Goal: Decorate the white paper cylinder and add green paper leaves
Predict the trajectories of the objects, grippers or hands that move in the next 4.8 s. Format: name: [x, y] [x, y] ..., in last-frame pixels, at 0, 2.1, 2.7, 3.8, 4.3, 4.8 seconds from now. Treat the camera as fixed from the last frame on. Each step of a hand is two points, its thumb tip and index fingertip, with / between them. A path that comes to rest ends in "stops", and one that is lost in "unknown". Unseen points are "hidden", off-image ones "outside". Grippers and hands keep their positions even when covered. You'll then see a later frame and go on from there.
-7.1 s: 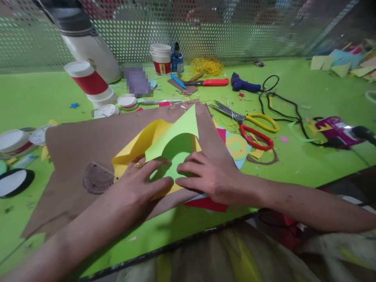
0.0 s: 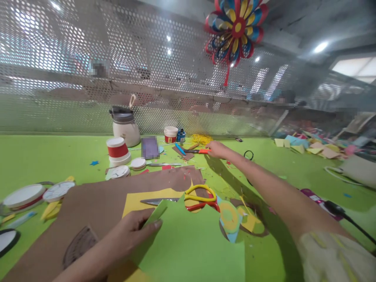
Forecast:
light green paper sheet: [191, 244] [174, 184] [169, 185] [152, 165] [168, 171] [163, 163]
scissors with red and yellow handles: [189, 200] [196, 210] [228, 198] [198, 263] [189, 256] [190, 242]
orange-red utility knife: [201, 151] [162, 230] stops
left hand: [169, 224]/[172, 230] [137, 194]/[145, 184] [129, 192]/[129, 184] [110, 187]/[107, 181] [118, 187]/[112, 190] [119, 184]/[114, 190]
right hand: [205, 151]/[205, 149] [195, 207]/[189, 201] [219, 196]/[210, 186] outside/[191, 270] [168, 273]/[173, 250] [180, 256]/[180, 236]

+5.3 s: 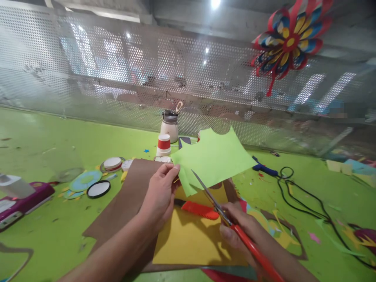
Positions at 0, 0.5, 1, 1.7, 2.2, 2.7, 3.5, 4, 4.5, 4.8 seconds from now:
light green paper sheet: [213, 158] [210, 148] [212, 157] [204, 152] [206, 150] [201, 150] [204, 148] [199, 156] [204, 153] [199, 154]
scissors with red and yellow handles: [228, 220] [226, 224] [225, 227] [222, 226] [219, 228] [217, 229] stops
left hand: [182, 166]/[179, 170] [178, 163]/[175, 166] [180, 163]/[176, 168] [178, 164]/[175, 169] [176, 163]/[173, 168] stops
right hand: [217, 226]/[212, 216] [214, 231]/[212, 221] [212, 234]/[209, 218] [210, 235]/[206, 221] [208, 238]/[204, 220] [205, 239]/[202, 223] [207, 239]/[202, 226] stops

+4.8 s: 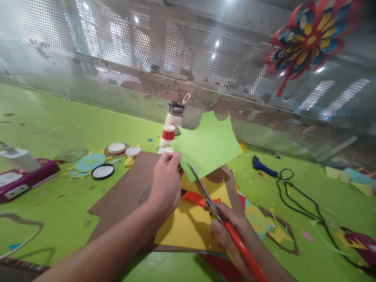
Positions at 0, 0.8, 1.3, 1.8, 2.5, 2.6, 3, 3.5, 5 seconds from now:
light green paper sheet: [207, 145] [213, 148] [218, 147] [218, 146] [230, 151] [233, 152] [225, 166] [225, 166] [234, 167]
left hand: [183, 153]/[180, 157] [183, 153]/[180, 159] [187, 156]/[182, 161] [189, 157]/[185, 163] [197, 162]/[192, 169] [196, 162]/[191, 168] [200, 165]/[194, 172] [201, 166]/[195, 173] [206, 174]/[201, 178]
right hand: [211, 222]/[204, 214] [209, 220]/[205, 218] [211, 219]/[205, 216] [212, 218]/[206, 216] [214, 214]/[208, 215] [212, 215]/[207, 216] [213, 213]/[208, 211] [214, 210]/[206, 209] [223, 198]/[206, 222]

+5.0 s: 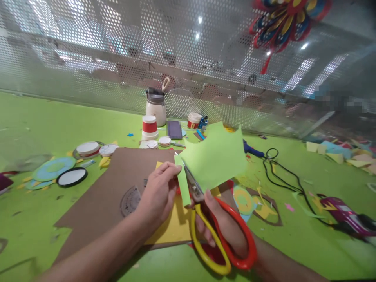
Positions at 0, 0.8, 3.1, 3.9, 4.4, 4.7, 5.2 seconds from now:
light green paper sheet: [215, 157] [189, 170] [180, 217] [179, 200] [180, 195] [183, 207] [197, 221]
scissors with red and yellow handles: [206, 210] [229, 193] [248, 192] stops
narrow green paper strip: [183, 181] [176, 177] [145, 187] [122, 158] [120, 179] [113, 185] [143, 174]
yellow paper sheet: [175, 221] [175, 221] [179, 242] [174, 216] [176, 209] [174, 222] [170, 226]
left hand: [185, 168]/[180, 173] [183, 164]/[175, 166] [150, 176]/[147, 176] [123, 155]/[120, 153] [125, 172]/[122, 176] [120, 179]/[116, 183] unknown
right hand: [206, 190]/[191, 216] [216, 165]/[200, 180] [207, 262]/[198, 220] [194, 232]/[191, 204] [195, 220]/[192, 204] [196, 240]/[193, 213] [223, 199]/[218, 187]

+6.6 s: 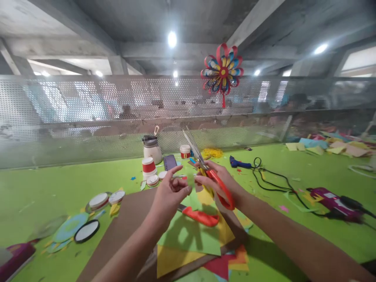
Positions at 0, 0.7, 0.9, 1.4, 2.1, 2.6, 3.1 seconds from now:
scissors with red and yellow handles: [208, 172] [200, 164] [202, 163] [206, 162] [197, 177] [194, 181] [195, 181]
narrow green paper strip: [189, 181] [190, 189] [192, 191] [195, 185] [167, 171] [172, 176] [166, 174]
left hand: [195, 187]/[184, 169] [194, 193]/[190, 201] [196, 195]/[192, 202] [198, 197]/[195, 204] [179, 181]/[176, 184] [181, 183]/[178, 186] [174, 181]/[170, 183]
right hand: [195, 180]/[196, 168] [188, 173]/[189, 159] [190, 172]/[192, 158] [193, 169]/[195, 157] [186, 176]/[186, 174] [184, 189]/[182, 176] [185, 184]/[183, 177]

